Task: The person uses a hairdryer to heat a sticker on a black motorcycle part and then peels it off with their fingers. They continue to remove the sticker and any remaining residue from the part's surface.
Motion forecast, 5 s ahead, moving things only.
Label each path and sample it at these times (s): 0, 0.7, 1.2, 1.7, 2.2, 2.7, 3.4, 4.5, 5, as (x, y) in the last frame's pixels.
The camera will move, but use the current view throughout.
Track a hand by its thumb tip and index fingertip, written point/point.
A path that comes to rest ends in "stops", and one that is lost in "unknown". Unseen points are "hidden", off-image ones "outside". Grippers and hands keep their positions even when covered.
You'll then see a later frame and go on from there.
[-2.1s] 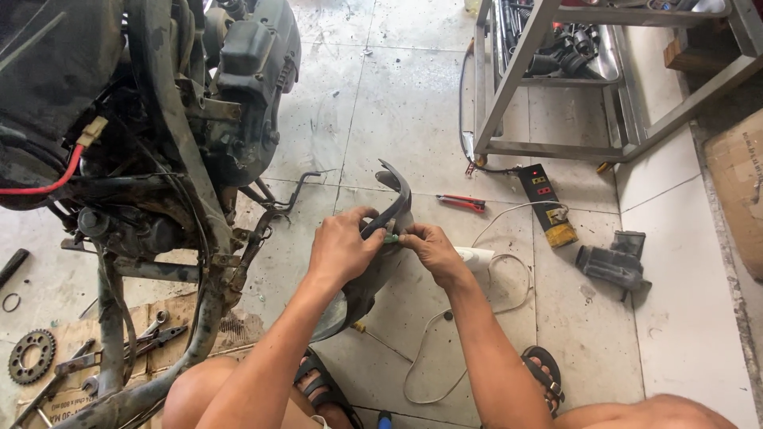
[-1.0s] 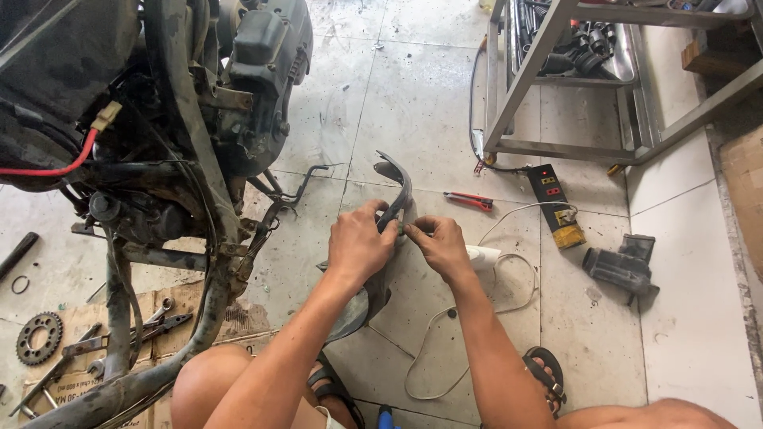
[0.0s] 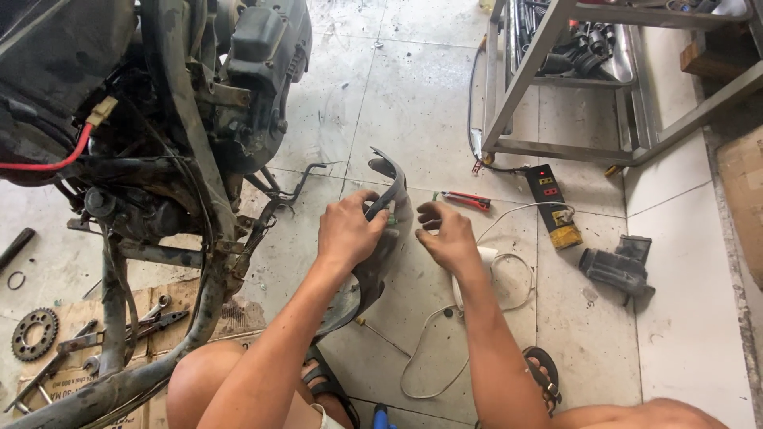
right hand: (418, 236)/(417, 213) (397, 221)/(403, 226) (408, 214)/(402, 216) (395, 222)/(404, 227) (398, 223)/(396, 230) (406, 217)/(401, 217) (431, 205)/(440, 213) (404, 216)/(399, 212) (407, 213)/(402, 210)

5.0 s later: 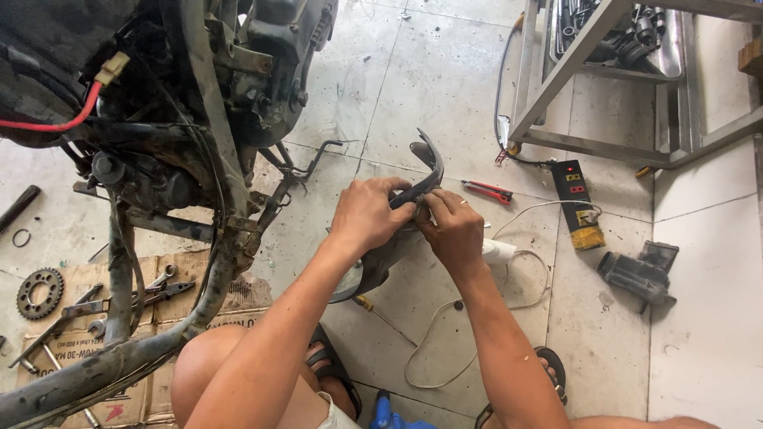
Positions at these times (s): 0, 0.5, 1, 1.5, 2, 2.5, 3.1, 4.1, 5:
black plastic motorcycle fairing panel: (393, 236) (392, 241) (390, 239) (391, 233) (373, 236) (361, 243) (356, 246) (354, 247) (362, 243)
left hand: (412, 208)/(405, 188) (410, 209)/(408, 191) (408, 209)/(403, 190) (400, 218)/(400, 198) (382, 200)/(385, 185) (385, 193)/(387, 181) stops
right hand: (430, 204)/(425, 200) (433, 205)/(426, 200) (422, 202)/(421, 200) (435, 200)/(434, 198) (426, 209)/(422, 195) (405, 207)/(404, 202) (408, 204)/(405, 203) (410, 205)/(403, 203) (430, 184)/(430, 186)

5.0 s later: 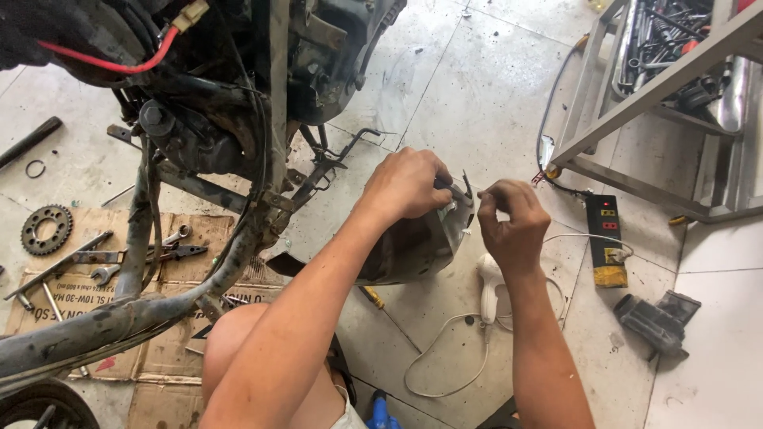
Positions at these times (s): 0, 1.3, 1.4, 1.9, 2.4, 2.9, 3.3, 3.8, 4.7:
black plastic motorcycle fairing panel: (405, 241) (437, 205) (435, 205) (429, 201) (428, 203) (419, 205) (431, 218) (429, 220) (424, 220)
left hand: (442, 194)/(444, 182) (453, 227)/(452, 205) (453, 228)/(452, 206) (448, 231)/(449, 209) (451, 230)/(450, 208) (442, 210)/(438, 191) (454, 217)/(448, 197) (451, 217)/(444, 197) (447, 211)/(441, 191)
right hand: (488, 192)/(487, 194) (458, 209)/(460, 209) (457, 209)/(460, 210) (464, 211)/(455, 208) (465, 214)/(458, 212) (475, 207)/(472, 205) (463, 204)/(462, 205) (462, 209)/(453, 211) (463, 216)/(456, 220)

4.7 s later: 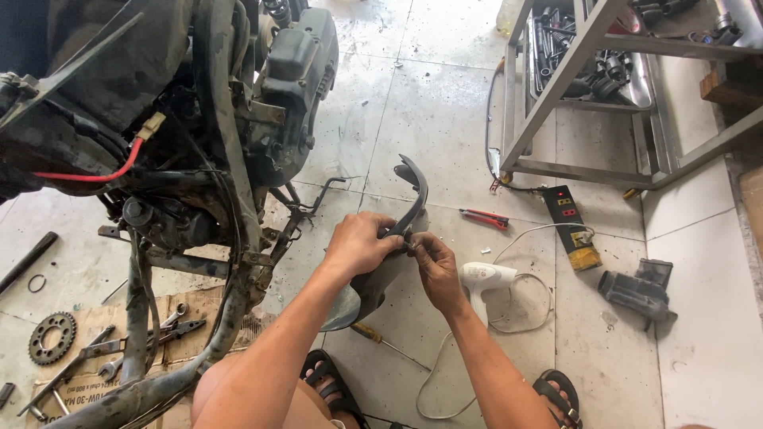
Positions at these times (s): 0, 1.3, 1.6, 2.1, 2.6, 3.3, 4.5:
black plastic motorcycle fairing panel: (381, 255) (376, 249) (371, 250) (385, 273) (385, 268) (392, 263) (402, 265)
left hand: (397, 243)/(392, 226) (402, 242)/(397, 229) (388, 231)/(382, 220) (372, 216)/(375, 214) (380, 206)/(379, 199) (381, 202)/(391, 189) (412, 200)/(408, 193)
right hand: (415, 244)/(411, 248) (469, 212)/(463, 211) (439, 245)/(440, 220) (495, 228)/(478, 242) (419, 241)/(421, 221) (432, 230)/(432, 226) (443, 223)/(435, 220)

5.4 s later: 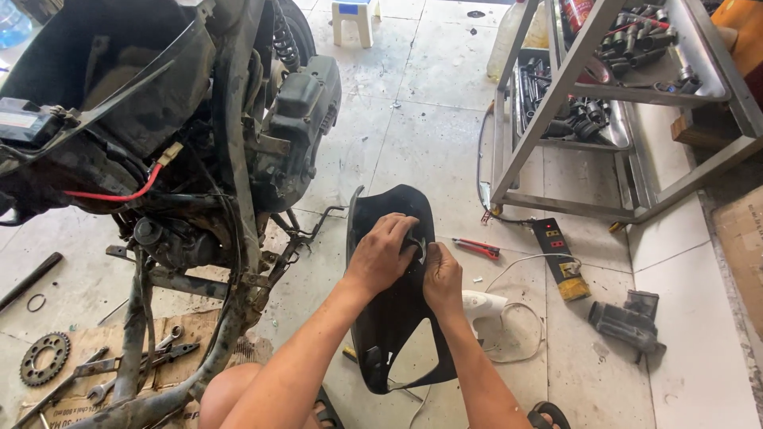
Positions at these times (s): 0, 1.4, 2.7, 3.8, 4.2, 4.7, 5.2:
black plastic motorcycle fairing panel: (393, 288) (395, 279) (402, 287) (400, 289) (421, 286) (406, 288) (407, 290)
left hand: (413, 248)/(418, 219) (410, 238)/(417, 221) (429, 270)/(433, 236) (428, 231)/(405, 235) (421, 223)/(396, 243) (413, 223)/(397, 241) (413, 223)/(397, 238)
right hand: (435, 240)/(424, 262) (427, 241)/(418, 258) (453, 241)/(437, 256) (472, 259)/(473, 255) (440, 264)/(443, 254) (436, 261)/(435, 256) (434, 260)/(432, 255)

